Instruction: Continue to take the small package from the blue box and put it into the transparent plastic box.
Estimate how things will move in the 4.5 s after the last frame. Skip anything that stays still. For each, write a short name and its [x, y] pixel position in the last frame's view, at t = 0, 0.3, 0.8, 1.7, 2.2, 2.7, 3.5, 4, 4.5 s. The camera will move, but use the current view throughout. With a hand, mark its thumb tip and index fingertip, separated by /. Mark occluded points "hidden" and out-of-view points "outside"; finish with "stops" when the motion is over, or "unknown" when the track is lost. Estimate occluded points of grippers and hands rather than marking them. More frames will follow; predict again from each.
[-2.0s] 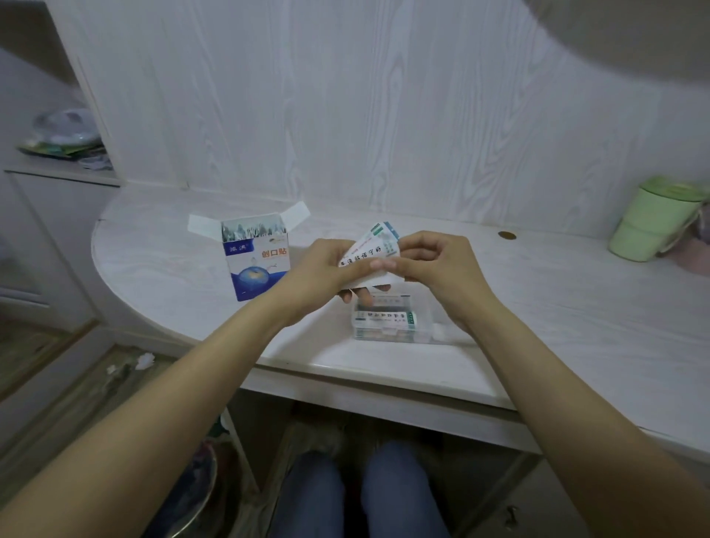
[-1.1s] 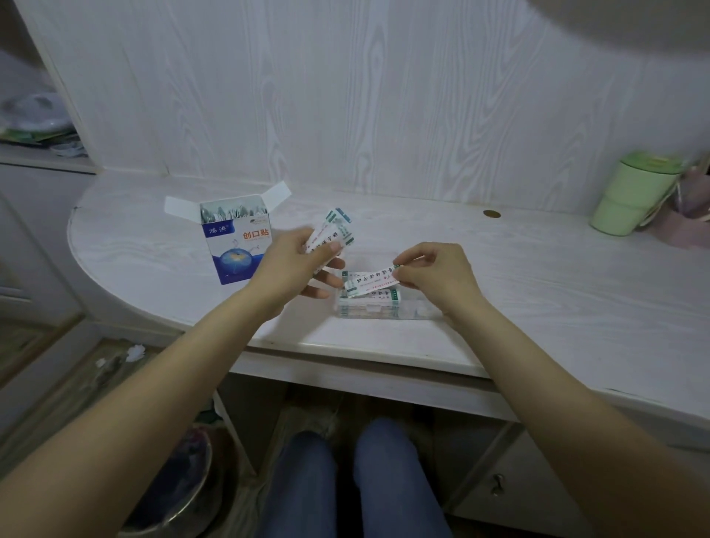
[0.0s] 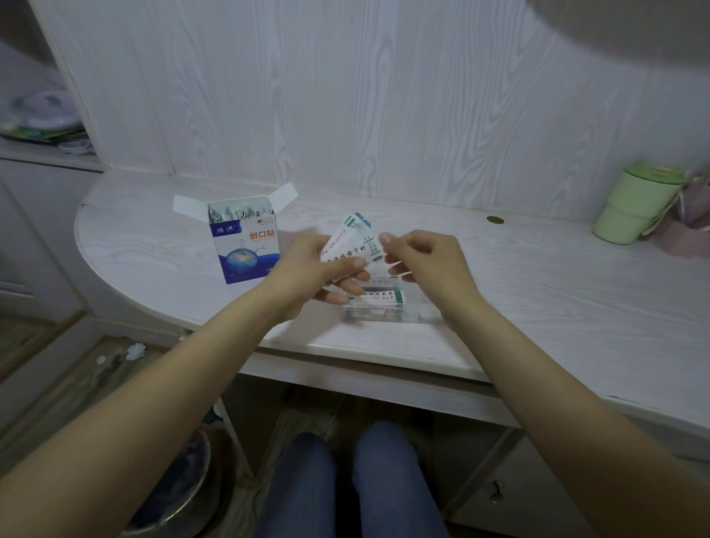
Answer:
bunch of wrapped bandages: [353, 243] [357, 236] [331, 223] [344, 222] [337, 218] [351, 218] [337, 217] [332, 217] [350, 232]
white and green wrapped bandage: hidden [364, 261] [378, 253] [373, 297] stops
white and green wrapped bandage: hidden hidden hidden hidden [374, 239] [371, 242] [368, 243] [373, 268] [369, 277]
left hand: [363, 258]/[365, 247] [357, 241]/[368, 246] [332, 231]/[339, 239] [349, 230]/[355, 229] [340, 219]/[349, 226] [367, 237]/[366, 226] [348, 224]/[351, 221] [337, 226]/[342, 226] [354, 243]/[352, 248]
right hand: [381, 234]/[383, 250] [380, 252]/[386, 252] [394, 246]/[393, 238] [371, 216]/[369, 233] [400, 215]/[394, 228] [376, 238]/[379, 236] [386, 239]/[390, 236] [387, 261]/[378, 256] [383, 272]/[375, 274]

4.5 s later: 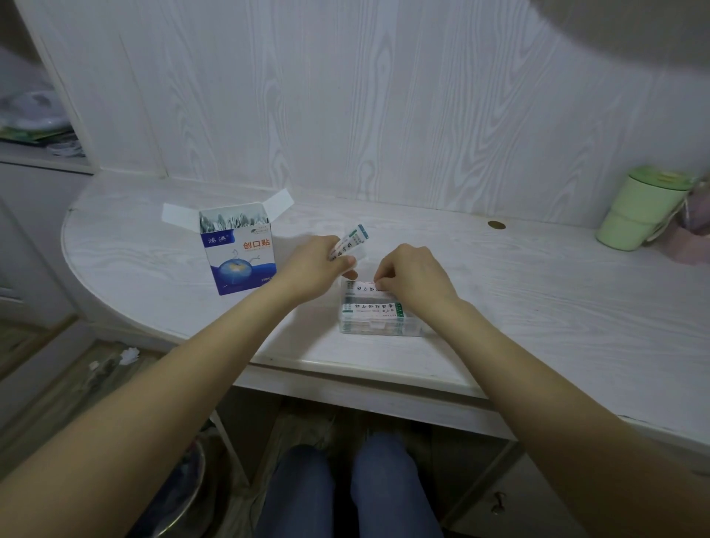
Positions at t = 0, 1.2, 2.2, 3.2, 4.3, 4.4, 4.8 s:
bunch of wrapped bandages: [348, 242] [333, 221] [366, 245] [369, 233] [343, 225] [344, 226] [370, 231]
white and green wrapped bandage: hidden [368, 248] [376, 291] [376, 291] hidden hidden hidden
white and green wrapped bandage: hidden hidden hidden [377, 256] [365, 287] [372, 287] [372, 287]
left hand: [353, 253]/[351, 258] [336, 225]/[345, 239] [365, 245]/[365, 260] [364, 233]/[372, 254] [341, 226]/[349, 231] [344, 229]/[350, 233] [377, 238]/[385, 248]
right hand: [382, 282]/[375, 285] [391, 243]/[392, 238] [402, 256]/[413, 267] [385, 245]/[388, 245] [372, 275]/[381, 277] [374, 266]/[374, 271] [403, 246]/[398, 239]

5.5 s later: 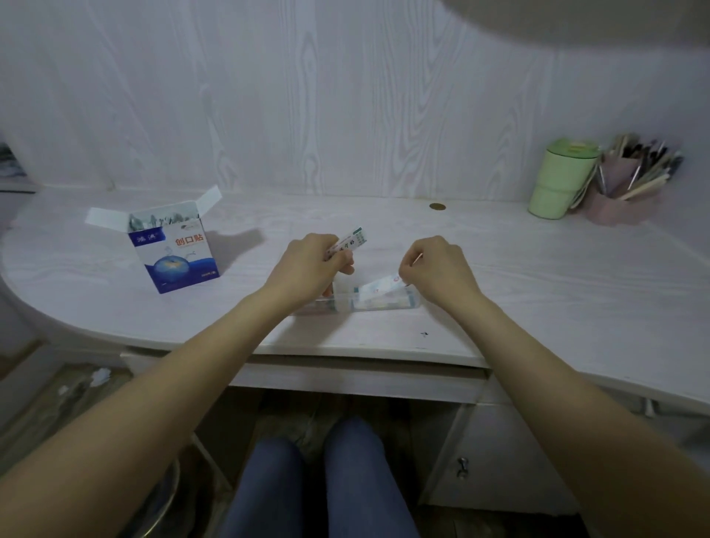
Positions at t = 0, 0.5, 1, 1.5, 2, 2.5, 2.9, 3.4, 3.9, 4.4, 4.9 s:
bunch of wrapped bandages: [347, 243] [374, 254] [372, 258] [351, 236] [299, 217] hidden hidden hidden hidden hidden hidden
white and green wrapped bandage: hidden hidden hidden hidden [311, 241] [305, 268] [304, 272] [295, 268] hidden hidden hidden
white and green wrapped bandage: hidden hidden hidden hidden hidden [238, 205] [256, 213] [293, 219] [300, 260] [303, 280] [302, 295]
left hand: [345, 247]/[347, 262] [367, 257]/[367, 270] [366, 261]/[366, 275] [355, 244]/[357, 255] [286, 223]/[291, 243] [238, 211]/[250, 216] [256, 217]/[267, 222] [290, 219]/[297, 242] [293, 251]/[295, 249] [294, 276]/[295, 274] [292, 285]/[292, 279]
right hand: [408, 269]/[401, 273] [394, 282]/[389, 282] [388, 281]/[396, 270] [376, 260]/[371, 249] [327, 229]/[325, 222] [317, 257]/[313, 260] [314, 266]/[316, 267] [309, 196]/[301, 225] [319, 252]/[319, 256] [322, 276]/[320, 277] [318, 285]/[328, 282]

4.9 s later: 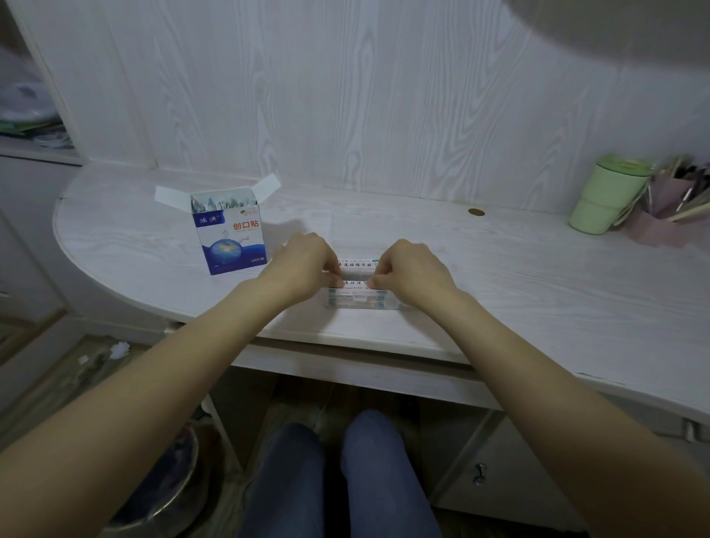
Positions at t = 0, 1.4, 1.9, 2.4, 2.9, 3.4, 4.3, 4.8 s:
bunch of wrapped bandages: hidden hidden hidden [250, 204] [251, 197] [275, 174] [354, 205] [353, 220]
left hand: [343, 278]/[341, 272] [235, 245]/[218, 185] [236, 244]/[217, 188] [233, 231]/[243, 180] [228, 229]/[233, 178] [220, 211]/[225, 163] [357, 202]/[357, 199] [355, 223]/[351, 212]
right hand: [368, 280]/[377, 278] [252, 208]/[255, 200] [265, 205]/[266, 213] [264, 198]/[258, 184] [260, 192]/[256, 192] [302, 175]/[292, 165] [368, 211]/[367, 202] [375, 229]/[381, 227]

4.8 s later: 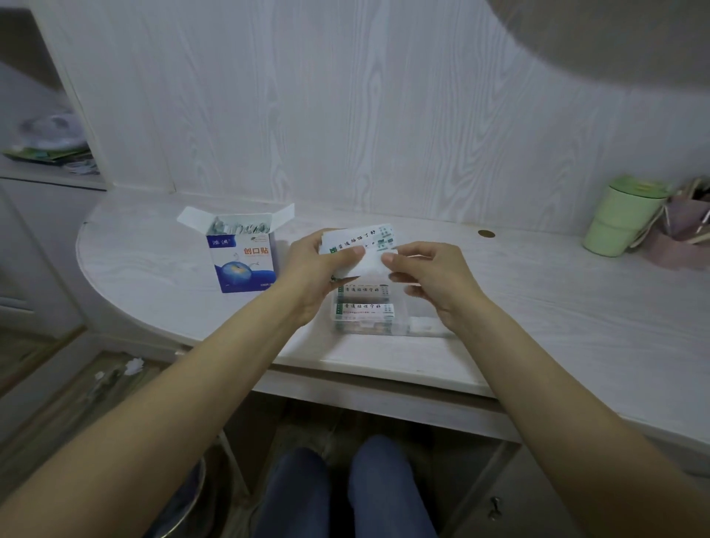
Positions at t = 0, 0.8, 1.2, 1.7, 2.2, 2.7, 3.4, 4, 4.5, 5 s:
bunch of wrapped bandages: [359, 247] [315, 241] [323, 241] [346, 242] [342, 235] [319, 229] stops
white and green wrapped bandage: hidden hidden hidden [353, 270] [363, 264] [387, 265] [365, 287] [363, 292] stops
left hand: [361, 251]/[358, 239] [318, 244]/[309, 229] [328, 243]/[320, 228] [356, 256]/[344, 235] [351, 252]/[341, 235] [325, 240]/[312, 221] stops
right hand: [381, 257]/[387, 254] [378, 291]/[376, 289] [372, 305]/[374, 303] [359, 261]/[365, 252] [375, 260]/[381, 250] [401, 263]/[399, 254] [377, 282]/[377, 281] [361, 288]/[356, 279] [362, 287]/[354, 282] [365, 272]/[357, 269]

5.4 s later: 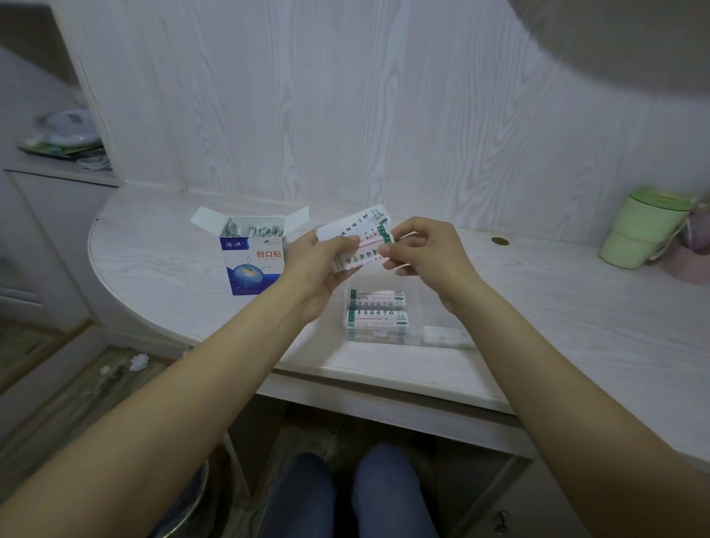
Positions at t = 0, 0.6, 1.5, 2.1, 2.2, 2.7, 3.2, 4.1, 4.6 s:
bunch of wrapped bandages: [356, 237] [400, 236] [403, 241] [401, 243] [402, 241] [412, 248] [397, 241] [399, 247] [402, 246]
white and green wrapped bandage: hidden [446, 260] [445, 313] [445, 314] [447, 314] [447, 314] [447, 314] hidden hidden
white and green wrapped bandage: hidden hidden hidden hidden hidden hidden [443, 267] [441, 313] [445, 313]
left hand: [359, 241]/[354, 229] [401, 240]/[397, 230] [405, 244]/[402, 233] [402, 247]/[400, 236] [402, 247]/[400, 237] [413, 245]/[411, 237] [396, 244]/[393, 236] [397, 249]/[395, 241] [400, 251]/[396, 240]
right hand: [380, 249]/[389, 244] [456, 257]/[451, 245] [460, 301]/[453, 294] [444, 295]/[449, 302] [446, 296]/[449, 303] [433, 257]/[436, 254] [459, 269]/[463, 263] [451, 294]/[466, 304] [443, 266]/[436, 280]

